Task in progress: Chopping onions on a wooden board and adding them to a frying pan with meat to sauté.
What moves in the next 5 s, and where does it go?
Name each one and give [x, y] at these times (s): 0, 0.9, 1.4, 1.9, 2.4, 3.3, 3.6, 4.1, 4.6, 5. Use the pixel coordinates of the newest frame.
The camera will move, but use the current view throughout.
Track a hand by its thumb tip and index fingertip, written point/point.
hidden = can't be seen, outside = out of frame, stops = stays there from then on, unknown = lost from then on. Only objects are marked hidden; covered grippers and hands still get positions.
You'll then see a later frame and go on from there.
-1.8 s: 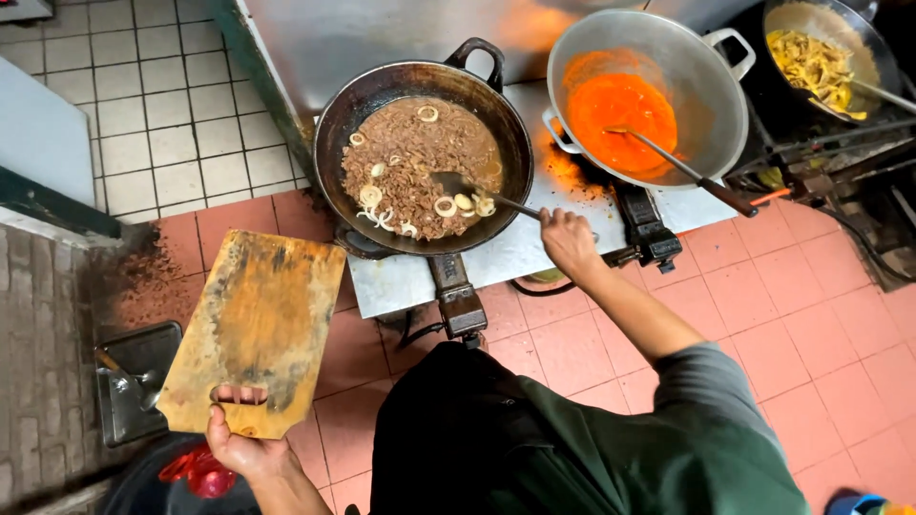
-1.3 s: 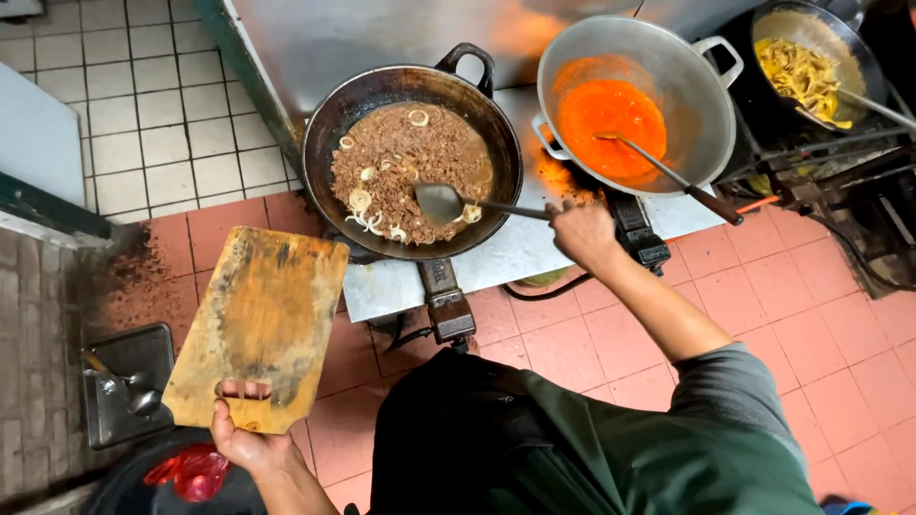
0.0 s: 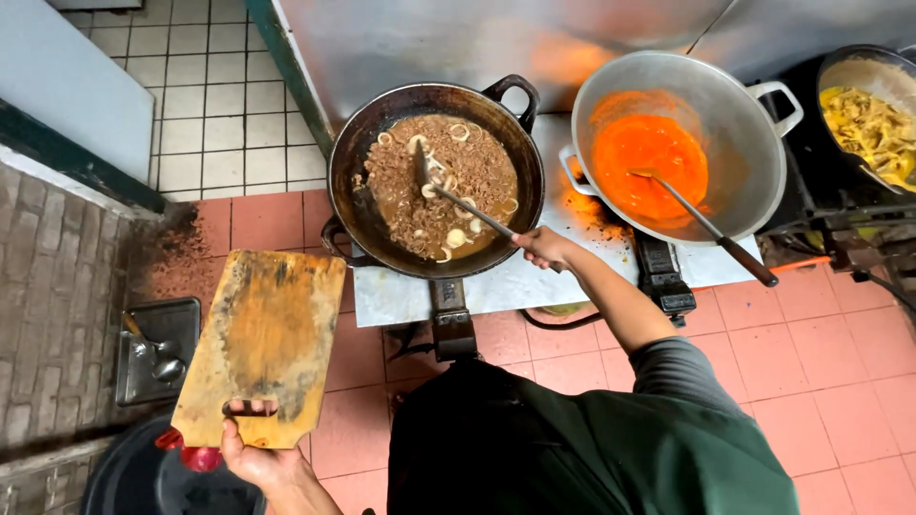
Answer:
wooden cutting board: [263, 345] [269, 337] [269, 336] [284, 317] [289, 312] [300, 309] [304, 305] [306, 302] [298, 308] [301, 307]
all-metal spatula: [469, 209] [459, 197] [458, 136] [475, 145] [514, 167] [517, 226] [516, 220] [528, 209] [520, 232] [499, 227]
left hand: [225, 425]/[234, 410] [230, 411]/[237, 395] [231, 411]/[237, 395] [241, 385]/[250, 373] [245, 380]/[253, 367] [253, 374]/[263, 362] stops
right hand: [513, 239]/[515, 249] [523, 218]/[523, 213] [509, 167]/[512, 160] [536, 177]/[536, 167] [573, 193]/[573, 184] [593, 241]/[595, 231] [593, 241]/[587, 226] [597, 234]/[595, 222] [582, 247]/[589, 240] [570, 243]/[570, 229]

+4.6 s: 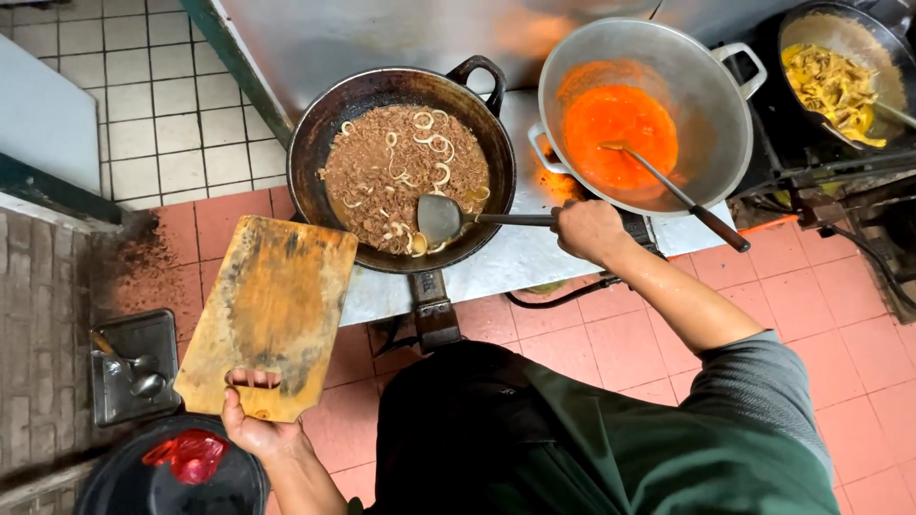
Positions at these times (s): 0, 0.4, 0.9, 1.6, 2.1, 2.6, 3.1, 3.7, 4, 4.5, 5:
wooden cutting board: [269, 318] [272, 316] [270, 322] [269, 320] [265, 331] [259, 320] [257, 331] [261, 338] [264, 307] [267, 291] [268, 302]
all-metal spatula: [494, 219] [472, 216] [452, 222] [462, 177] [485, 190] [447, 160] [490, 102] [419, 153] [454, 182] [499, 224] [480, 196]
left hand: [228, 393]/[235, 380] [229, 394]/[237, 379] [228, 399]/[237, 384] [227, 395]/[236, 383] [226, 409]/[232, 395] [219, 396]/[227, 383] [222, 408]/[230, 394] [230, 417]/[237, 401] [224, 381]/[232, 368] [220, 360]/[228, 348] [224, 373]/[234, 360]
right hand: [557, 230]/[564, 223] [544, 228]/[544, 213] [527, 231]/[515, 210] [535, 191]/[526, 179] [516, 211]/[523, 208] [516, 196]/[509, 178] [542, 124]/[542, 110] [480, 152]/[467, 133] [542, 190]/[515, 172] [568, 237]/[543, 218] [553, 228]/[540, 209]

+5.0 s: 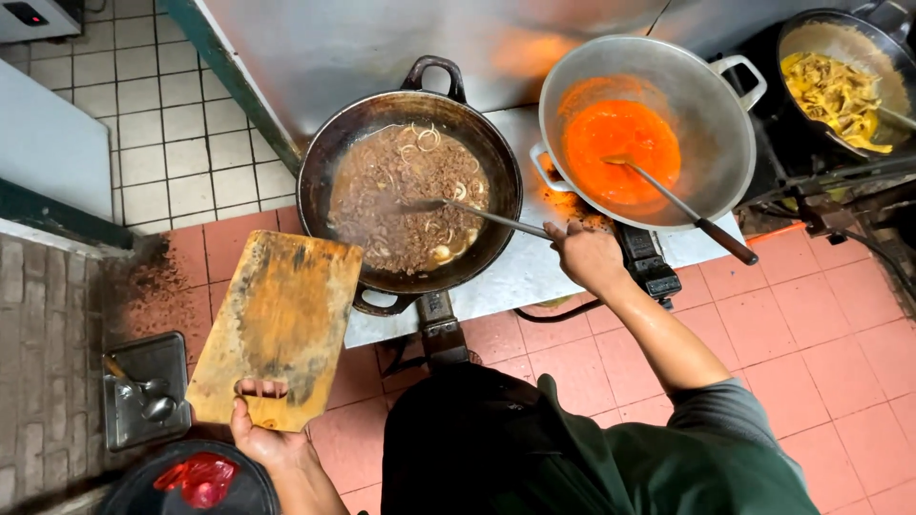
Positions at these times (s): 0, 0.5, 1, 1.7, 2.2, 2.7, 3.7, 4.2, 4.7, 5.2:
wooden cutting board: [278, 329] [292, 322] [338, 298] [272, 324] [273, 332] [376, 263] [482, 226] [478, 229] [470, 222] [481, 199]
all-metal spatula: [484, 215] [459, 234] [465, 200] [494, 234] stops
metal spatula with dark wooden handle: [681, 205] [681, 205] [681, 205] [681, 205] [681, 205] [681, 205] [715, 207] [673, 165] [742, 170] [723, 192]
left hand: [236, 402]/[244, 389] [255, 396]/[263, 384] [291, 362]/[299, 351] [218, 391]/[227, 380] [210, 400]/[225, 388] [329, 338]/[327, 320] [451, 286]/[453, 274] [449, 290]/[455, 283] [438, 279]/[445, 274] [442, 250]/[449, 242]
right hand: [559, 246]/[544, 227] [525, 261]/[516, 240] [539, 244]/[524, 220] [471, 371]/[472, 364] [473, 395]/[474, 383] [734, 263]/[760, 235] [803, 246]/[783, 215] [715, 209]/[707, 183] [784, 207]/[778, 183] [763, 218]/[761, 213]

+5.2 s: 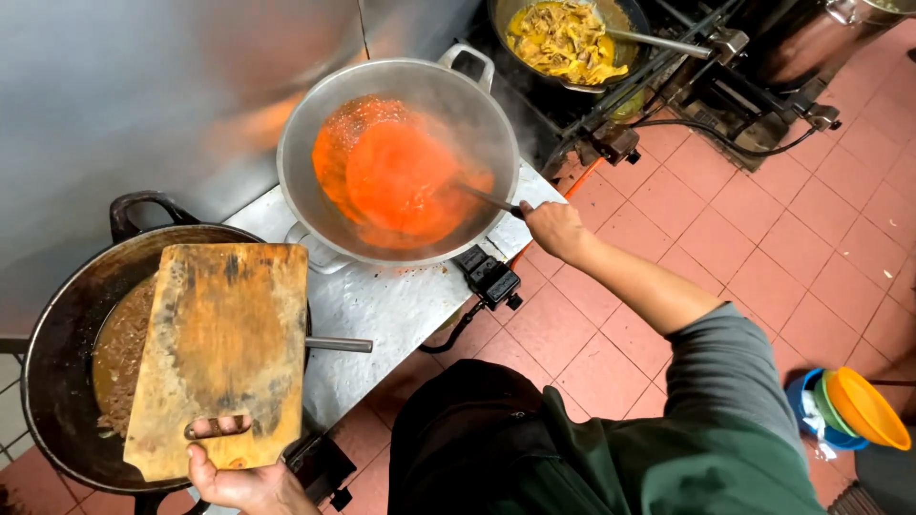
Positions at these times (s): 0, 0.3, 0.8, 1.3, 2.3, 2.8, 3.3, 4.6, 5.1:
wooden cutting board: [220, 358] [212, 369] [302, 341] [332, 367] [341, 372] [337, 374] [350, 361] [429, 290] [580, 210]
metal spatula with dark wooden handle: [490, 199] [470, 148] [451, 78] [500, 63] [490, 169] [468, 98] [455, 101] [495, 184] [515, 157]
left hand: [189, 451]/[199, 430] [189, 465]/[198, 444] [317, 423]/[318, 409] [365, 443]/[366, 429] [376, 447]/[372, 433] [368, 453]/[363, 439] [381, 441]/[378, 424] [404, 354]/[393, 344] [521, 226]/[525, 217]
right hand: [528, 214]/[529, 206] [522, 161]/[528, 150] [507, 88]/[488, 80] [531, 41]/[533, 48] [532, 117]/[517, 127] [519, 84]/[498, 86] [503, 82]/[482, 86] [535, 203]/[530, 211] [669, 197]/[648, 200]

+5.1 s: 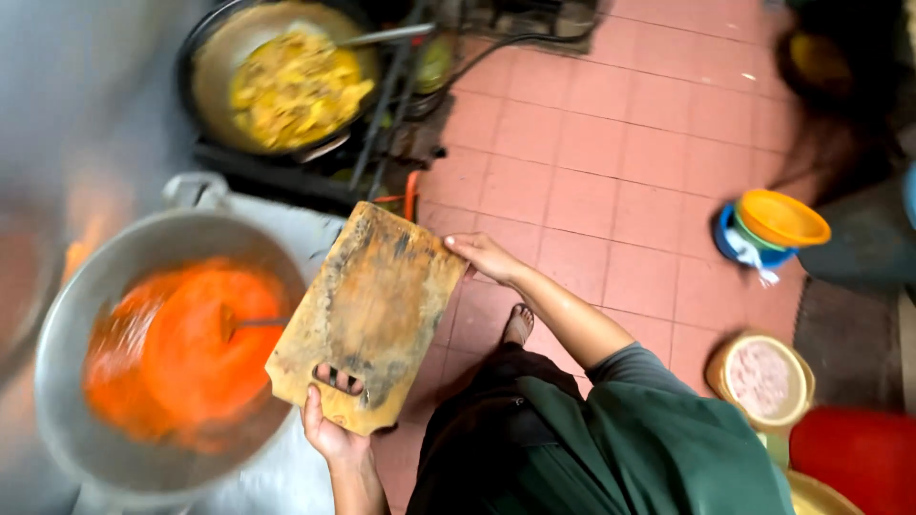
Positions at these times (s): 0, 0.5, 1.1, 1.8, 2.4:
wooden cutting board: [368, 318] [598, 138] outside outside outside
left hand: [309, 389]/[315, 366] [523, 147]/[531, 135] outside outside outside
right hand: [450, 242]/[439, 247] [679, 149]/[665, 155] [807, 17]/[787, 26] outside outside

